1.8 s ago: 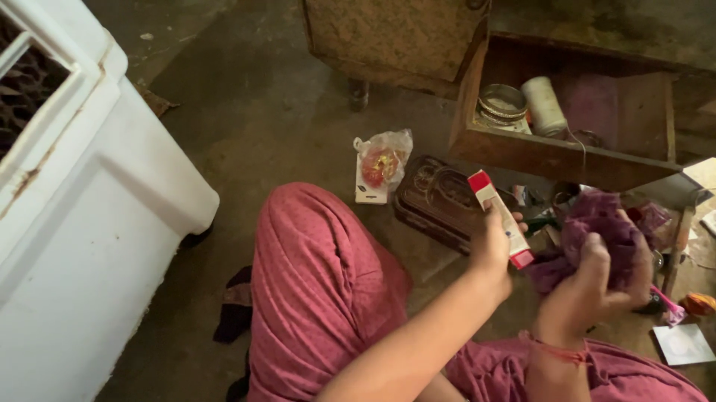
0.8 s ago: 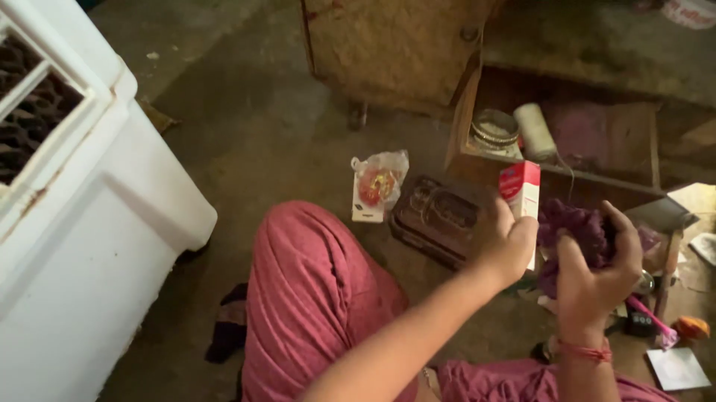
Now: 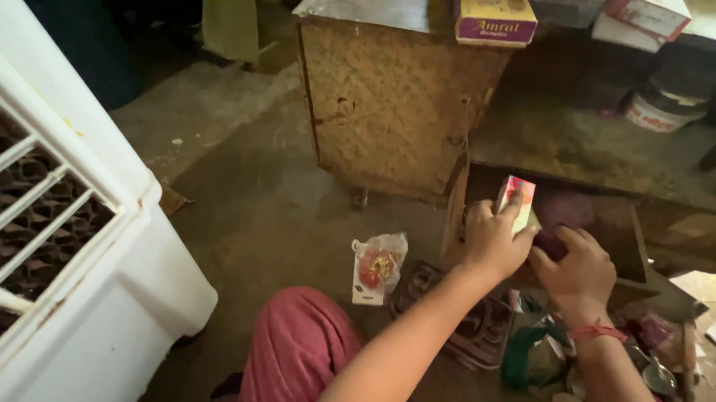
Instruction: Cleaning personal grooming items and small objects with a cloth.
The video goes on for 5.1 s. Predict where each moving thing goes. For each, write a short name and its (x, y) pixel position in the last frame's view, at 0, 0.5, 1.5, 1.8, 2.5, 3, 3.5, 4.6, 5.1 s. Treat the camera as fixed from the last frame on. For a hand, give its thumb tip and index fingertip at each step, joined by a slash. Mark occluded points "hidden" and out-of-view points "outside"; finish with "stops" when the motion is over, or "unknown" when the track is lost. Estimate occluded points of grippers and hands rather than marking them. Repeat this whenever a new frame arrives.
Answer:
purple cloth: (550, 242) (559, 243) (557, 257) (558, 258) (560, 291) (611, 349) (667, 385) (627, 376) (652, 375)
red and white carton: (516, 205) (506, 207) (485, 197) (479, 195) (472, 190) stops
left hand: (534, 230)/(518, 192) (510, 226)/(507, 193) (511, 222)/(497, 197) (505, 225)/(497, 185) (504, 274)/(523, 225) (558, 330)/(571, 287) (608, 346)/(589, 308) (592, 348)/(597, 344) (596, 347)/(584, 340)
right hand: (533, 249)/(559, 228) (551, 237)/(559, 231) (571, 234)/(562, 233) (573, 234)/(565, 231) (588, 281)/(587, 263) (644, 350)/(639, 338) outside/(712, 382) (657, 376)/(652, 368) (681, 379)/(685, 372)

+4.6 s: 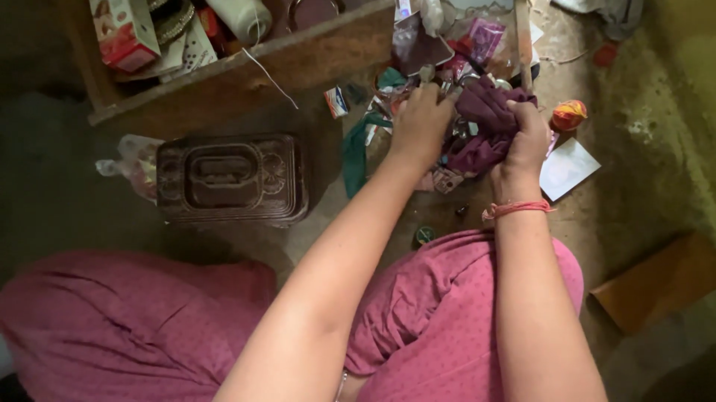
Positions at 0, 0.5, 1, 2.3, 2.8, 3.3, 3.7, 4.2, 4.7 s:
purple cloth: (486, 123) (491, 118) (264, 187) (110, 303) (204, 255) (218, 246) (214, 273) (169, 274) (169, 263)
small round container with pink lid: hidden (437, 116) hidden hidden (233, 201) (244, 205) hidden hidden hidden
left hand: (446, 111)/(452, 101) (435, 115)/(425, 112) (260, 122)/(317, 112) (171, 202)/(230, 190) (199, 200)/(238, 188) (216, 197)/(241, 180) (176, 199)/(227, 200) (208, 188)/(266, 185) (226, 190)/(257, 173)
right hand: (516, 102)/(511, 95) (522, 103)/(527, 88) (248, 207)/(261, 152) (134, 318)/(71, 287) (206, 264)/(184, 216) (215, 245)/(193, 199) (215, 266)/(198, 224) (183, 284)/(134, 244) (185, 285)/(138, 236)

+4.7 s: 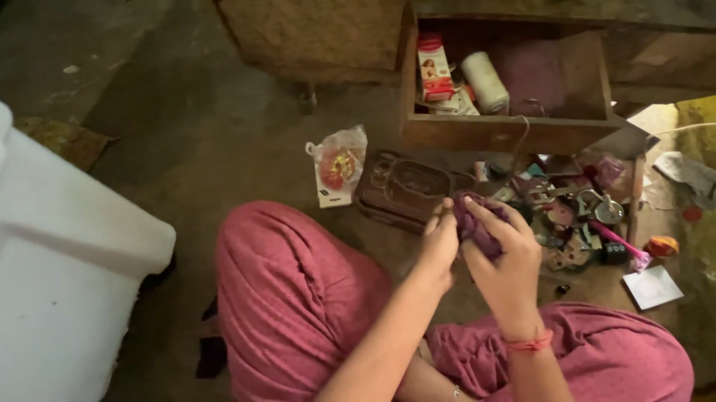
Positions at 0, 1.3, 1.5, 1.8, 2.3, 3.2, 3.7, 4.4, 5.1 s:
purple cloth: (479, 223) (489, 228) (501, 233) (509, 231) (486, 234) (491, 240) (521, 225) (512, 231) (514, 233)
small round container with pink lid: hidden hidden (463, 215) (471, 225) hidden hidden hidden (481, 238) (474, 231)
left hand: (447, 203)/(463, 202) (452, 213)/(457, 219) (454, 212)/(462, 208) (465, 220)/(473, 209) (460, 214)/(469, 210) (472, 222)/(486, 219) (480, 223)/(483, 242) (472, 221)/(484, 220) (459, 223)/(472, 214)
right hand: (474, 242)/(473, 200) (484, 245)/(486, 207) (500, 240)/(501, 206) (506, 237)/(510, 204) (483, 240)/(487, 206) (488, 247)/(491, 212) (519, 233)/(532, 198) (503, 230)/(512, 203) (510, 227)/(521, 199)

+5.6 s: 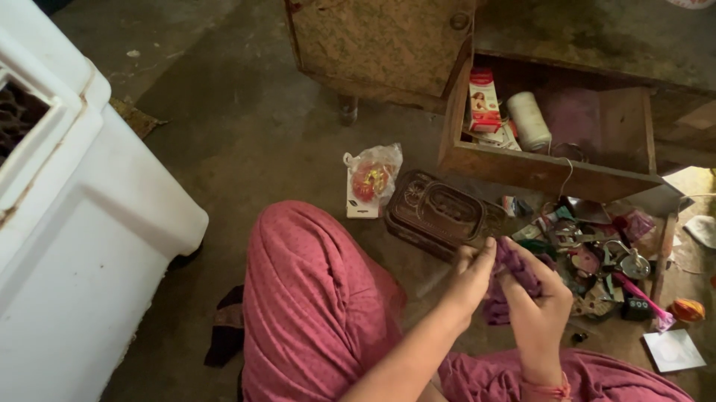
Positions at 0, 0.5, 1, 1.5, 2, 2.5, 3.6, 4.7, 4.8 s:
purple cloth: (512, 277) (510, 278) (521, 273) (526, 274) (596, 176) (548, 163) (560, 171) (619, 297) (637, 292)
small round container with pink lid: hidden hidden hidden (494, 256) (527, 163) (513, 118) (515, 96) stops
left hand: (488, 241)/(487, 259) (478, 239)/(482, 253) (498, 248)/(494, 254) (507, 256)/(505, 249) (556, 182)/(522, 135) (521, 136)/(506, 106) (509, 128)/(497, 93) (561, 285)/(562, 237) (568, 285)/(566, 238)
right hand: (506, 274)/(515, 241) (505, 279)/(515, 245) (512, 274)/(522, 239) (525, 269)/(535, 239) (580, 182)/(603, 146) (532, 167)/(556, 147) (550, 174)/(568, 157) (628, 285)/(632, 273) (652, 280)/(652, 276)

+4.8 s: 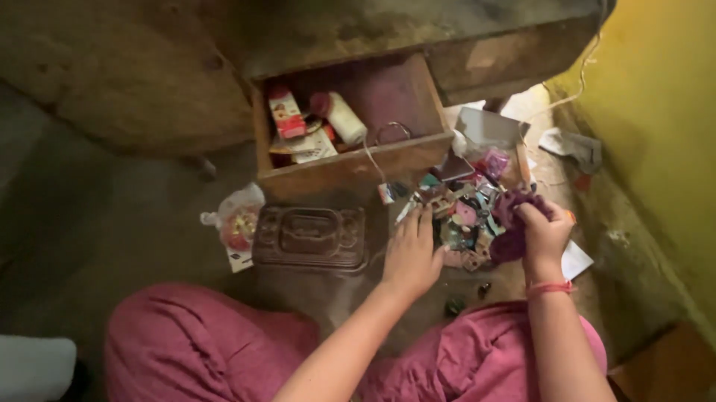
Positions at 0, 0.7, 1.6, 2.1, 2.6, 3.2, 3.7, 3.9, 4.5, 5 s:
purple cloth: (515, 223) (506, 211) (509, 186) (488, 206) (454, 214) (332, 209) (302, 191) (299, 200) (303, 145) (304, 149)
flat wooden-handled spatula: (524, 168) (524, 168) (515, 129) (490, 151) (451, 154) (371, 144) (327, 143) (320, 146) (335, 199) (335, 189)
left hand: (446, 250)/(426, 207) (495, 207)/(482, 178) (486, 180)/(491, 174) (463, 186)/(468, 166) (428, 190)/(434, 188) (356, 212)/(366, 216) (325, 220)/(326, 206) (317, 218)/(316, 194) (331, 221)/(332, 209) (344, 222)/(334, 209)
right hand: (520, 207)/(521, 203) (519, 187)/(522, 181) (527, 170)/(522, 169) (502, 189)/(483, 171) (462, 210)/(465, 175) (329, 217)/(321, 173) (308, 197)/(278, 167) (301, 209)/(270, 179) (314, 155)/(294, 133) (305, 154)/(296, 140)

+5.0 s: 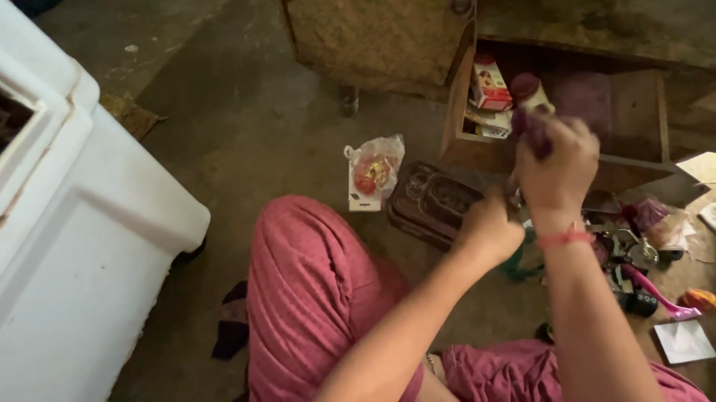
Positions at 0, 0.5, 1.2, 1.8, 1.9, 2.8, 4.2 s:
purple cloth: (535, 131) (530, 142) (546, 132) (564, 163) (544, 163) (567, 103) (554, 140)
flat wooden-handled spatula: (515, 179) (516, 179) (520, 177) (525, 168) (571, 141) (531, 164) (516, 191)
left hand: (520, 212)/(507, 196) (510, 209)/(504, 202) (507, 216)/(499, 206) (489, 205)/(495, 181) (501, 205)/(501, 189) (515, 190)/(507, 202) (509, 203)/(510, 225)
right hand: (532, 136)/(531, 120) (534, 143)/(535, 122) (550, 137)/(553, 121) (572, 169)/(578, 136) (549, 164)/(547, 130) (569, 127)/(568, 87) (548, 160)/(554, 124)

